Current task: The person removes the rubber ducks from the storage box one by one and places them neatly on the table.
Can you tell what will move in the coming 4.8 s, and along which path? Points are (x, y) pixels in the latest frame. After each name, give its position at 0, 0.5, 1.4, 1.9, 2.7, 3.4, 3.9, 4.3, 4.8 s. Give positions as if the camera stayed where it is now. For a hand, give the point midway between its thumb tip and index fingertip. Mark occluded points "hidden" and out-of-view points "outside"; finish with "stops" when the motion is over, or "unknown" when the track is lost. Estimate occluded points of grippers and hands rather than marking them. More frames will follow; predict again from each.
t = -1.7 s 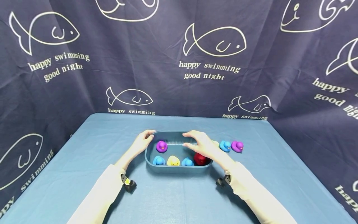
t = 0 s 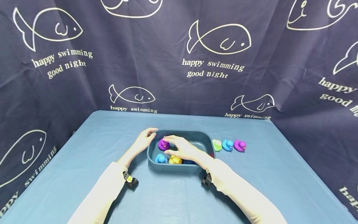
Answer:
purple rubber duck: (164, 145) (166, 148) (169, 149) (171, 146) (180, 143) (192, 143) (198, 144) (203, 143) (210, 141)
right hand: (167, 147) (169, 147) (170, 149) (172, 146) (182, 144) (194, 143) (202, 145) (206, 144) (214, 141)

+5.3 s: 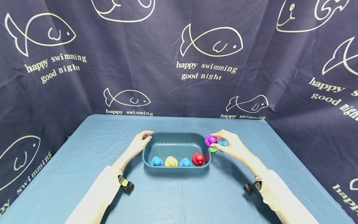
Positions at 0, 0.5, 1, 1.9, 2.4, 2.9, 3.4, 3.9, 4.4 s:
purple rubber duck: (211, 141) (219, 140) (225, 141) (234, 142) (239, 141) (244, 142) (248, 143) (247, 146) (247, 147)
right hand: (215, 142) (223, 141) (231, 141) (240, 141) (246, 141) (251, 141) (254, 143) (253, 145) (253, 146)

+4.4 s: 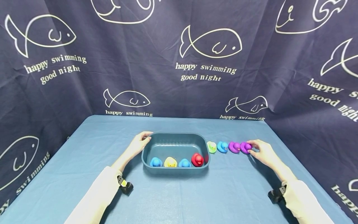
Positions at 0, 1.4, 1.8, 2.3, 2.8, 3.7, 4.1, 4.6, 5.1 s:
right hand: (253, 147) (246, 142) (237, 141) (228, 144) (217, 146) (204, 153) (200, 154) (199, 159) (201, 160)

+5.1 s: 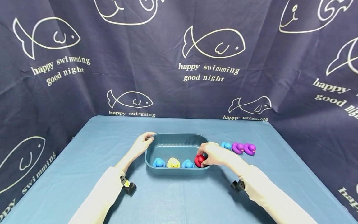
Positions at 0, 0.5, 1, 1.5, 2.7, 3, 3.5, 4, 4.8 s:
red rubber duck: (200, 161) (198, 159) (197, 156) (198, 153) (207, 149) (211, 149) (216, 149) (220, 153) (219, 159)
right hand: (204, 161) (203, 159) (201, 157) (200, 153) (212, 149) (215, 149) (221, 149) (225, 153) (224, 160)

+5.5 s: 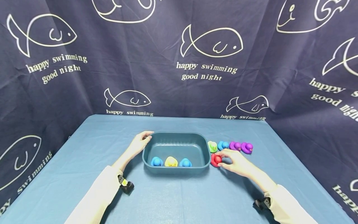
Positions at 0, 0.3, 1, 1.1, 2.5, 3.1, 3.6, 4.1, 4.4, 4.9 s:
right hand: (221, 161) (221, 161) (221, 159) (222, 158) (201, 154) (194, 159) (190, 161) stops

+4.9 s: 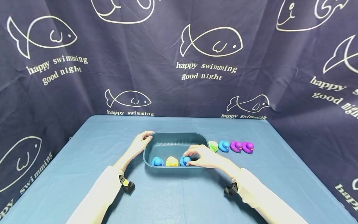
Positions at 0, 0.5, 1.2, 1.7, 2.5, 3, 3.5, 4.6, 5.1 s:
blue rubber duck: (185, 162) (185, 161) (186, 161) (185, 161) (188, 157) (190, 155) (194, 154) (208, 150) (213, 150)
right hand: (188, 162) (189, 161) (189, 161) (189, 161) (190, 158) (193, 155) (198, 154) (212, 151) (216, 151)

